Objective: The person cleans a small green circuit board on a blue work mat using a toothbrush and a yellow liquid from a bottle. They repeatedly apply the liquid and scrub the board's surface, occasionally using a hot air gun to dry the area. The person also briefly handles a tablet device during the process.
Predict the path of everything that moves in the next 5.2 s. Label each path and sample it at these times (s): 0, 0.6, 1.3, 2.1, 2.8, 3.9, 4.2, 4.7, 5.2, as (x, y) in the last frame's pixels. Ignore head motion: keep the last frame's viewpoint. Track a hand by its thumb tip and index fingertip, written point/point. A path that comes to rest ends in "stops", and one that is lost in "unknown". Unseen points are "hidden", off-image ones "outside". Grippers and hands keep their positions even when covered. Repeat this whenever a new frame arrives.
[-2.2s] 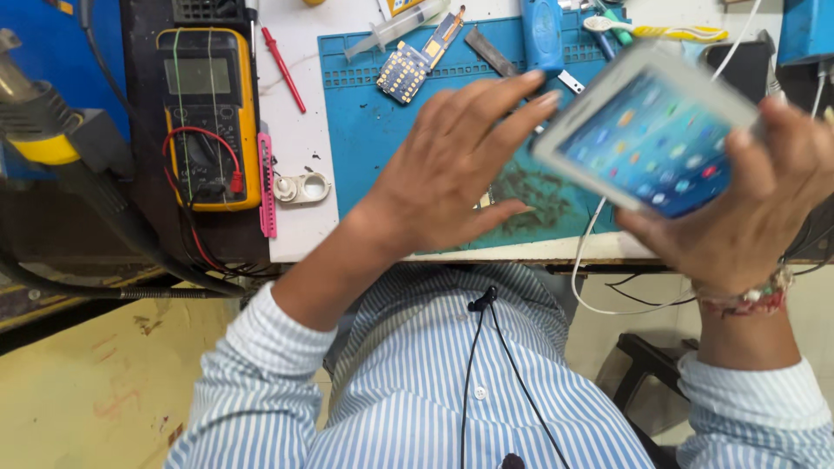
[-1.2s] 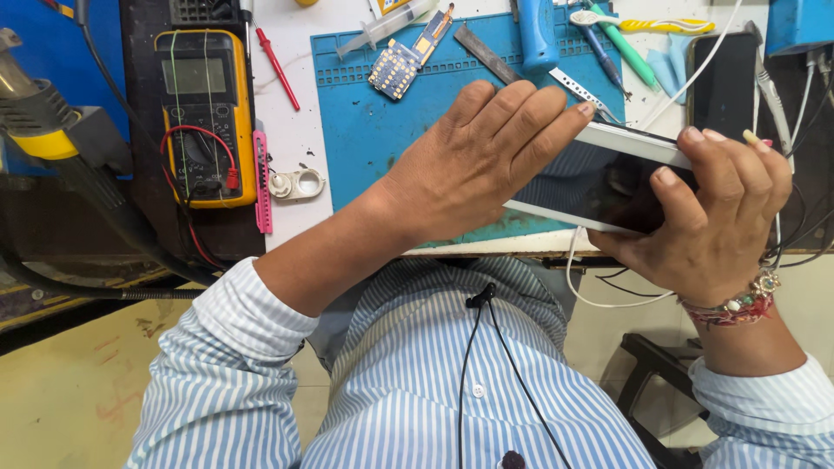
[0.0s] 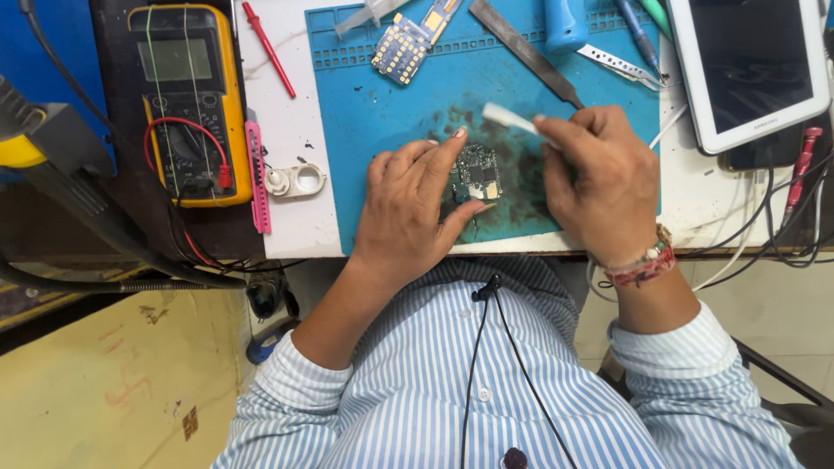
white and red toothbrush: (547, 132) (550, 181) (555, 164) (555, 155) (555, 161) (552, 166) (546, 166) (556, 160) (560, 153)
left hand: (482, 207)/(457, 127) (488, 209)/(456, 123) (487, 210)/(454, 125) (487, 212)/(443, 119) (487, 214)/(431, 123) (485, 213)/(435, 125) (486, 212)/(436, 124) (486, 213)/(433, 122) (488, 211)/(427, 120)
right hand: (546, 148)/(541, 120) (520, 186)/(511, 173) (511, 164)/(529, 153) (507, 164)/(531, 151) (499, 169)/(528, 156) (500, 175)/(534, 164) (494, 176)/(524, 163) (499, 167)/(531, 153) (505, 158)/(539, 147)

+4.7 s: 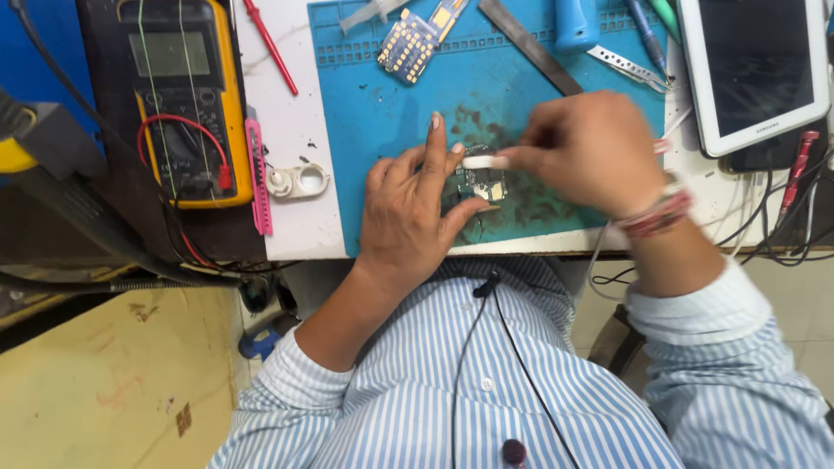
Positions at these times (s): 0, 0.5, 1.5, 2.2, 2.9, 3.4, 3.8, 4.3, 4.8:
white and red toothbrush: (554, 156) (557, 150) (548, 156) (547, 168) (542, 169) (533, 142) (577, 175) (565, 229) (565, 187)
left hand: (485, 211)/(428, 121) (486, 209)/(423, 120) (486, 211)/(418, 125) (486, 206)/(413, 114) (488, 206)/(416, 112) (479, 204)/(457, 147) (479, 206)/(459, 155) (492, 235)/(486, 199) (489, 193)/(456, 136)
right hand: (496, 164)/(528, 149) (502, 155)/(536, 142) (492, 156)/(527, 147) (490, 174)/(527, 163) (484, 165)/(525, 161) (485, 123)/(525, 127) (540, 155)/(559, 166) (523, 224)/(532, 217) (524, 169)/(547, 174)

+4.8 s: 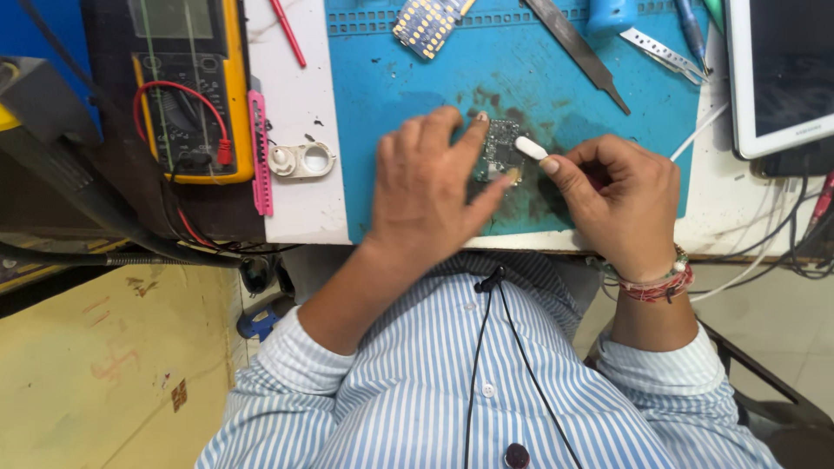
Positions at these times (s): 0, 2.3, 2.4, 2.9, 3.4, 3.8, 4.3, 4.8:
white and red toothbrush: (589, 182) (605, 156) stops
small green circuit board: (499, 151) (478, 149) stops
yellow squeeze bottle: hidden hidden (431, 71) (431, 96) (432, 96) (451, 93) (451, 85) (455, 79)
right hand: (547, 160)/(571, 167) (557, 127)/(587, 147) stops

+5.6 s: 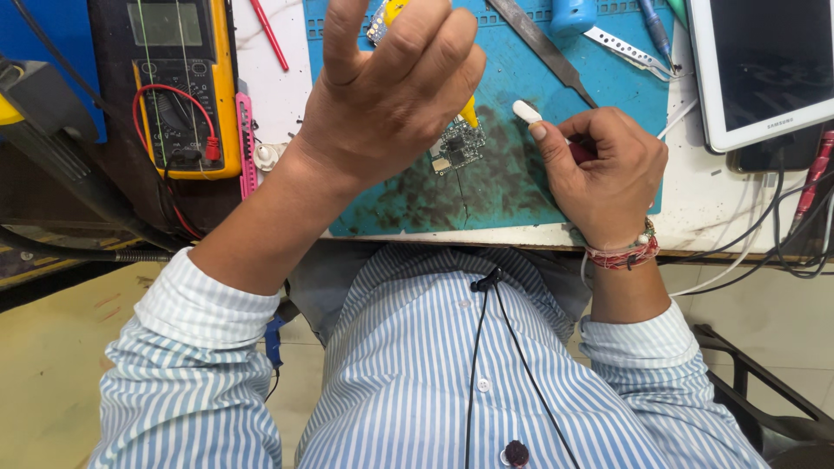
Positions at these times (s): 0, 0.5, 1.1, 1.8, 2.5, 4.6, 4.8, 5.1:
yellow squeeze bottle: (427, 55) (431, 57) (430, 69) (423, 78) (410, 78) hidden hidden hidden
left hand: (422, 62)/(431, 73) (428, 88)/(440, 87) (428, 92)/(440, 96) (427, 95)/(436, 102) (427, 98)/(431, 99) unknown

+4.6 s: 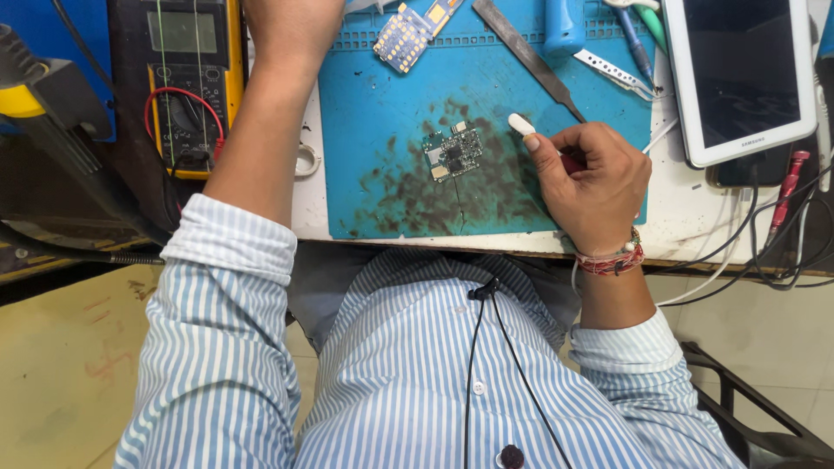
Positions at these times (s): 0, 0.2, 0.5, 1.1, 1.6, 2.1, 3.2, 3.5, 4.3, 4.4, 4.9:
white and red toothbrush: (573, 163) (574, 163) (571, 165) (554, 166) (532, 199) (540, 185) (540, 186) (532, 188) (552, 160) (542, 168) (536, 175)
small green circuit board: (452, 152) (452, 152) (452, 154) (460, 167) (462, 166) (463, 166) (468, 165) stops
right hand: (529, 134)/(557, 151) (530, 136)/(559, 152) (532, 137)/(559, 157) (494, 165)/(529, 174) (490, 173)/(529, 185) (487, 187)/(526, 194) (488, 184)/(525, 188) (478, 178)/(514, 180) (490, 167)/(528, 170) (489, 168)/(525, 169) (484, 174)/(525, 176)

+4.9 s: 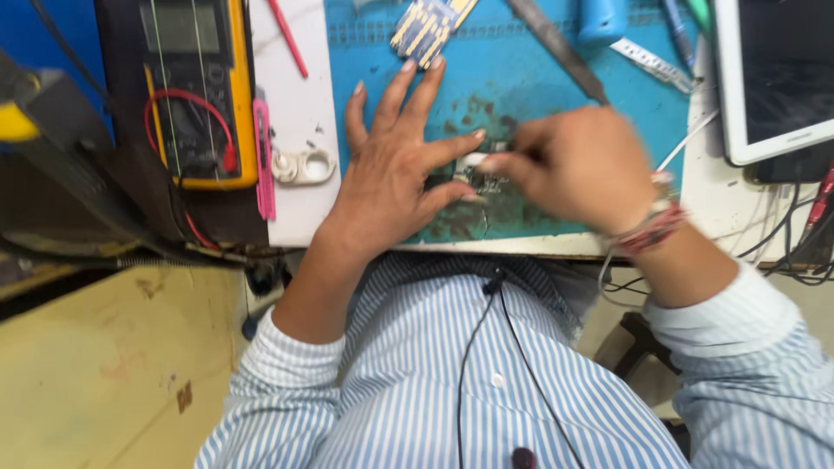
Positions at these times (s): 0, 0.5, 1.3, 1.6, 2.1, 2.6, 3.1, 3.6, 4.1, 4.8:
white and red toothbrush: (551, 168) (563, 170) (569, 188) (572, 173) (566, 164) (547, 183) (565, 186) (564, 175) (567, 169) (576, 183)
right hand: (496, 168)/(540, 168) (494, 174)/(532, 165) (496, 194)/(535, 187) (497, 180)/(537, 174) (501, 172)/(548, 165) (484, 188)/(530, 179) (507, 187)/(548, 184) (503, 177)/(544, 177) (502, 172)/(544, 172) (504, 182)/(540, 180)

